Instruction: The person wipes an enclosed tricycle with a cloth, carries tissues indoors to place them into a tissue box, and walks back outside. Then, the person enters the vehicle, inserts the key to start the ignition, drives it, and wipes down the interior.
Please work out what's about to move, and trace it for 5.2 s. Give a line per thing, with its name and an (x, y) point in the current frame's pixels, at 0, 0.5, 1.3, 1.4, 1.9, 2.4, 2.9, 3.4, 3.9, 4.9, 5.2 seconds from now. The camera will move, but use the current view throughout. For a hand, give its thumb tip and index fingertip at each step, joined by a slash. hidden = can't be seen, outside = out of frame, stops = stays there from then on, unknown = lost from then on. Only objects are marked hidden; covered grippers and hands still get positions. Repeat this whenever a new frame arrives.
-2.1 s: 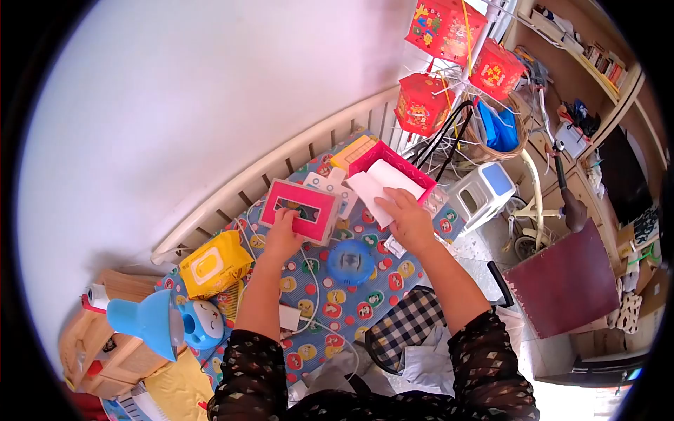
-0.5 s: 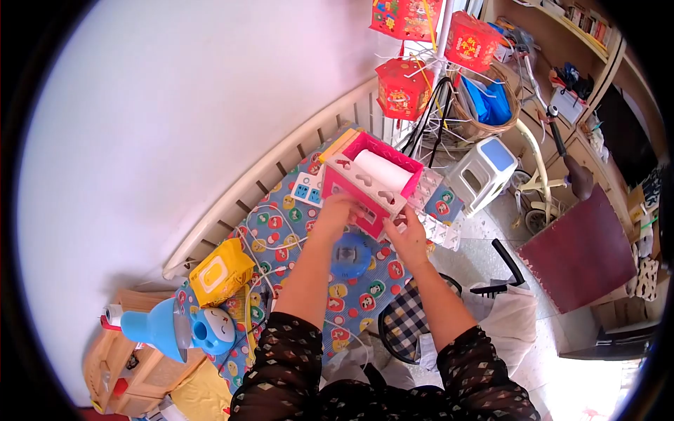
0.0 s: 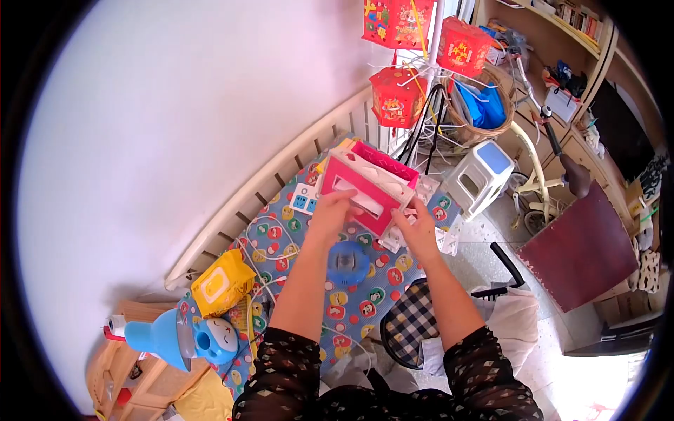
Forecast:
pink tissue box lid: (364, 192) (371, 173) (373, 170) (374, 170) (373, 176) (372, 172) (372, 172) (372, 172) (372, 172) hidden hidden
pink tissue box base: (383, 168) (383, 168) (370, 195) (370, 194) (369, 195) (377, 192) (377, 192) (377, 192) (377, 192) hidden hidden
stack of white tissues: (360, 197) (369, 172) (372, 166) (372, 166) (374, 170) (374, 169) (374, 169) (374, 169) hidden hidden hidden
crumpled white tissue: hidden (416, 205) (413, 205) (412, 205) (409, 211) (457, 248) (493, 327) outside outside outside hidden
left hand: (348, 204)/(357, 194) (361, 191)/(364, 180) (330, 162)/(324, 157) (331, 163)/(337, 163) (336, 162)/(338, 165) (333, 167)/(331, 161) (471, 319)/(475, 313) (523, 405)/(524, 405) (557, 404)/(557, 402) (624, 369)/(624, 366) (627, 357)/(631, 345)
right hand: (395, 213)/(402, 198) (410, 174)/(405, 176) (412, 171)/(413, 178) (412, 173)/(414, 179) (410, 181)/(415, 176) (469, 228)/(452, 223) (498, 326)/(497, 307) outside outside outside unknown

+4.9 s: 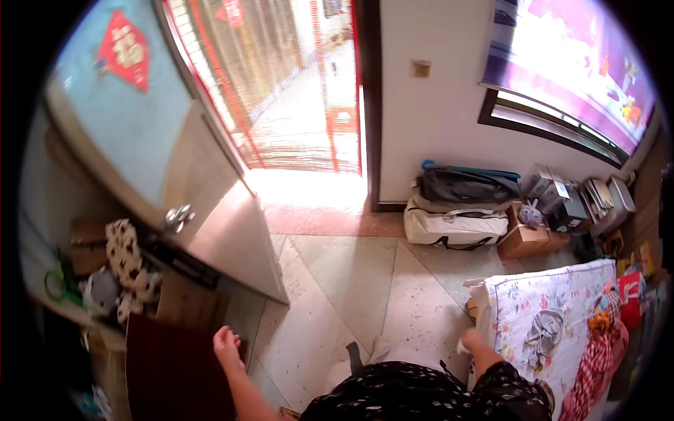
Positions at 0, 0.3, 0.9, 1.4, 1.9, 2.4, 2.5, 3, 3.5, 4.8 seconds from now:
crumpled white tissue: (462, 346) (418, 249) (330, 100) (339, 72) (341, 70) (342, 68) (345, 78) (337, 173) (351, 164) (353, 95)
bamboo door curtain with red trim: (282, 84) (282, 84) (286, 65) (291, 68) (310, 41) (339, 25) (343, 24) (345, 30) (340, 34) (339, 57)
brown door with silver knob: (168, 163) (168, 163) (168, 163) (168, 163) (168, 163) (168, 163) (168, 163) (168, 163) (341, 178) (327, 99)
left hand: (229, 334)/(226, 329) (216, 285)/(198, 290) (239, 211)/(227, 218) (259, 173)/(253, 178) (310, 71)/(311, 70) (319, 57)/(323, 58) (320, 56)/(324, 57) (320, 53)/(324, 54) (322, 53)/(326, 53) (322, 47)/(326, 46)
right hand: (460, 339)/(462, 341) (385, 215)/(387, 222) (331, 91)/(338, 82) (341, 66)/(352, 60) (336, 56)/(348, 51) (343, 62)/(343, 62) (345, 70)/(344, 75) (345, 168)/(349, 176) (355, 159)/(357, 162) (350, 91)/(360, 92)

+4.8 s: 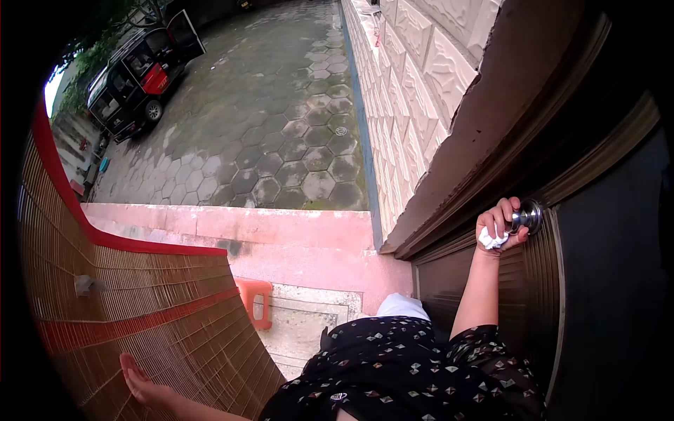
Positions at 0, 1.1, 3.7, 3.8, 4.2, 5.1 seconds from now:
crumpled white tissue: (491, 238) (467, 261) hidden hidden hidden (305, 220)
bamboo door curtain with red trim: (132, 310) (80, 318) hidden hidden hidden (137, 326)
brown door with silver knob: (542, 289) (502, 283) (430, 113) stops
right hand: (526, 232)/(518, 207) (498, 245)/(478, 206) unknown

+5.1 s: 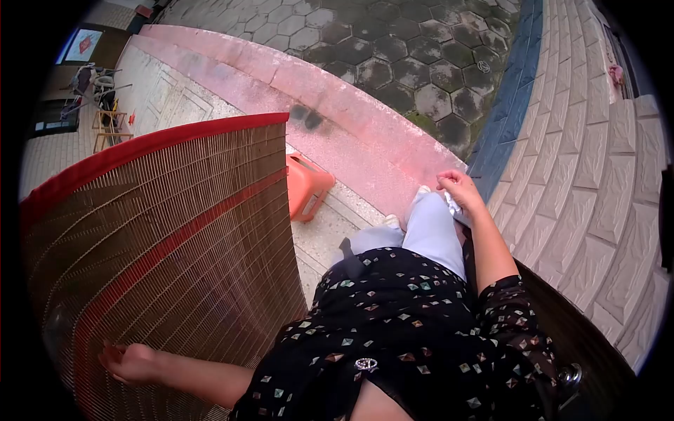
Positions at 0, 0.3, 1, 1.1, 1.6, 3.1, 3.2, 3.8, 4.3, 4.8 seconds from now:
crumpled white tissue: (453, 204) (461, 183) (378, 61) (365, 56) (342, 61) (420, 16) (416, 8) outside outside hidden
bamboo door curtain with red trim: (168, 263) (182, 253) (234, 329) (256, 352) (395, 364) hidden hidden hidden hidden hidden
left hand: (106, 355)/(101, 351) (109, 366)/(110, 362) (207, 412)/(203, 411) (237, 413)/(231, 412) (397, 310)/(383, 304) (308, 107)/(311, 109) (303, 97)/(305, 98) outside outside outside
right hand: (438, 182)/(438, 180) (446, 162)/(447, 164) (355, 61)/(357, 63) (339, 60)/(341, 62) (324, 68)/(325, 70) (405, 10)/(405, 13) (402, 2)/(403, 5) outside outside outside

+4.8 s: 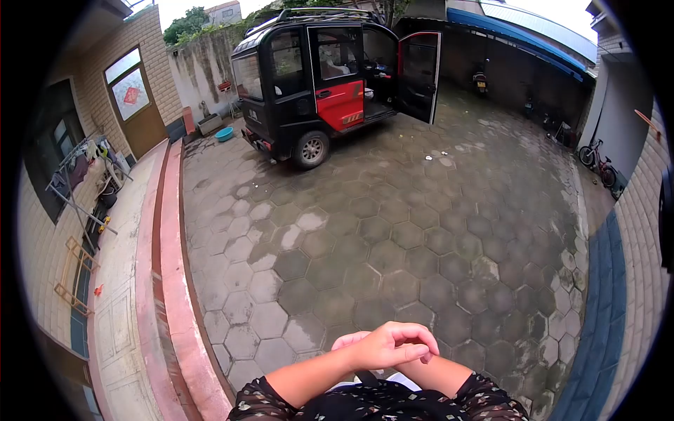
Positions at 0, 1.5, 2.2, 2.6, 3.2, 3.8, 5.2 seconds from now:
crumpled white tissue: hidden hidden (330, 95) (327, 87) (374, 87) (384, 84) (364, 89)
left hand: (425, 351)/(434, 352) (371, 97)/(374, 99) (340, 80)/(343, 82) (337, 75)/(339, 77) (367, 75)/(369, 77) (386, 84)/(387, 86) (362, 86)/(361, 88)
right hand: (342, 347)/(332, 351) (349, 113)/(344, 118) (323, 93)/(319, 95) (324, 85)/(321, 86) (374, 86)/(373, 85) (385, 81)/(384, 82) (415, 94)/(416, 94)

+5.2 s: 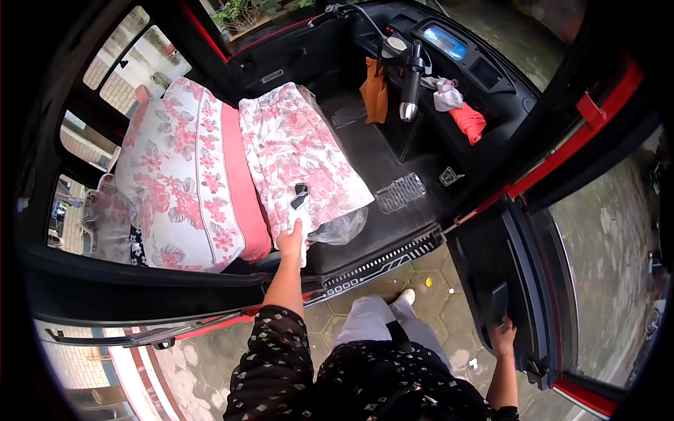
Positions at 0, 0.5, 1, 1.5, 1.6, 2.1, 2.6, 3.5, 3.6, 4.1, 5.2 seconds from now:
crumpled white tissue: (302, 250) (308, 235) (314, 219) (340, 243) (345, 242) (373, 235) (396, 228) (361, 293) (358, 298) (345, 320) hidden
keys with black fob: (300, 196) (302, 190) (311, 186) (360, 210) (372, 224) (422, 218) (450, 202) (458, 305) (461, 320) (472, 324) hidden
left hand: (301, 226)/(300, 228) (312, 206)/(299, 199) (317, 191)/(318, 194) (351, 227)/(372, 211) (363, 240)/(381, 214) (390, 259)/(396, 249) (414, 207)/(416, 202) (368, 318)/(355, 315) (366, 319)/(357, 315) (365, 316)/(364, 313) (342, 205)/(325, 199)
right hand: (494, 328)/(505, 318) (477, 348)/(483, 342) (447, 312)/(448, 307) (397, 219)/(376, 219) (403, 211)/(384, 209) (438, 208)/(423, 201) (448, 204)/(436, 202) (446, 317)/(454, 317) (448, 331)/(458, 333) (460, 331)/(461, 332) (461, 288)/(467, 290)

